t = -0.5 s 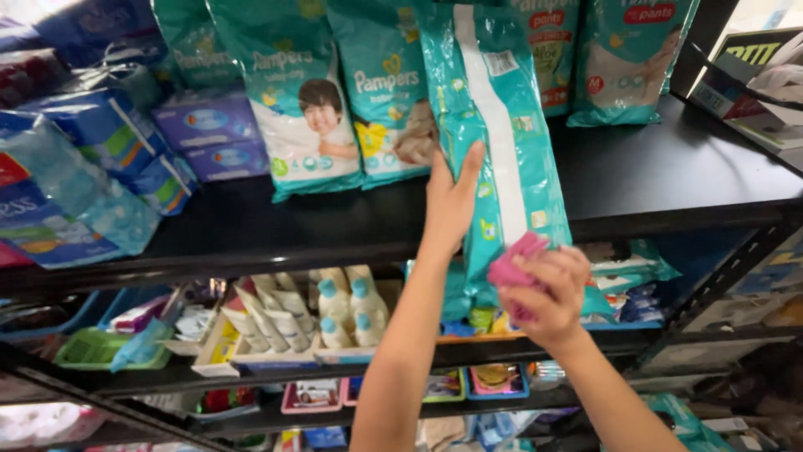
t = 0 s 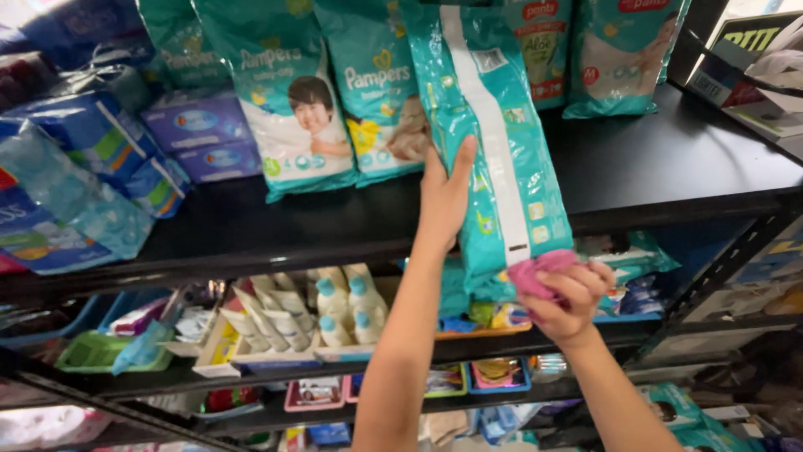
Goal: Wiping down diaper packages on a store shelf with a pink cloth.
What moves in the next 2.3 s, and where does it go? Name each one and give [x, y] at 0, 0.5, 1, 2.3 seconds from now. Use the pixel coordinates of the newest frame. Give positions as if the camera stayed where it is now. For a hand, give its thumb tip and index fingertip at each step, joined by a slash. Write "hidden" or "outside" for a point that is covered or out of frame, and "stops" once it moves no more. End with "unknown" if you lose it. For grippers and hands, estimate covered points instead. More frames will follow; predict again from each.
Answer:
teal diaper package with white seam: [494, 144] [493, 142] [506, 130] [489, 137]
pink cloth: [540, 275] [524, 280] [543, 233] [528, 161]
left hand: [469, 142]/[454, 128] [469, 142]/[455, 128] [484, 150]/[470, 135] [472, 147]/[457, 135]
right hand: [516, 293]/[522, 306] [505, 290]/[514, 305] [526, 248]/[539, 241] [510, 181]/[520, 164]

